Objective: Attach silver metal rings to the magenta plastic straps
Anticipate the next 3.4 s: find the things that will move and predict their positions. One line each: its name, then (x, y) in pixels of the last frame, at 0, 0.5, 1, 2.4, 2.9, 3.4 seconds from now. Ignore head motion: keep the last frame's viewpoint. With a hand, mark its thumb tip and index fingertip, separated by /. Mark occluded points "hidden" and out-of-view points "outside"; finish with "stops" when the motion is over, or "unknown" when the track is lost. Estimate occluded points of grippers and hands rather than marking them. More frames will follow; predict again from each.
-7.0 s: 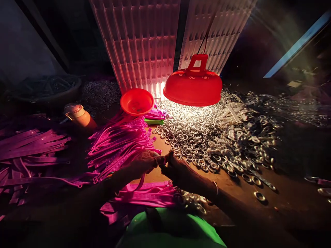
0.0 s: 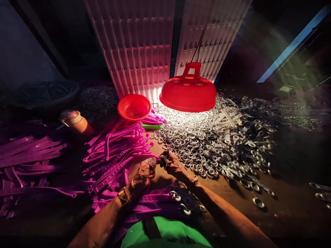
magenta plastic strap: (139, 157) (140, 158) (141, 157) (121, 198) (120, 199) (112, 216)
left hand: (158, 160)/(152, 167) (158, 165)/(155, 169) (164, 169)/(161, 169) (170, 209)/(163, 215) (168, 203)/(161, 214) (170, 237)/(157, 237)

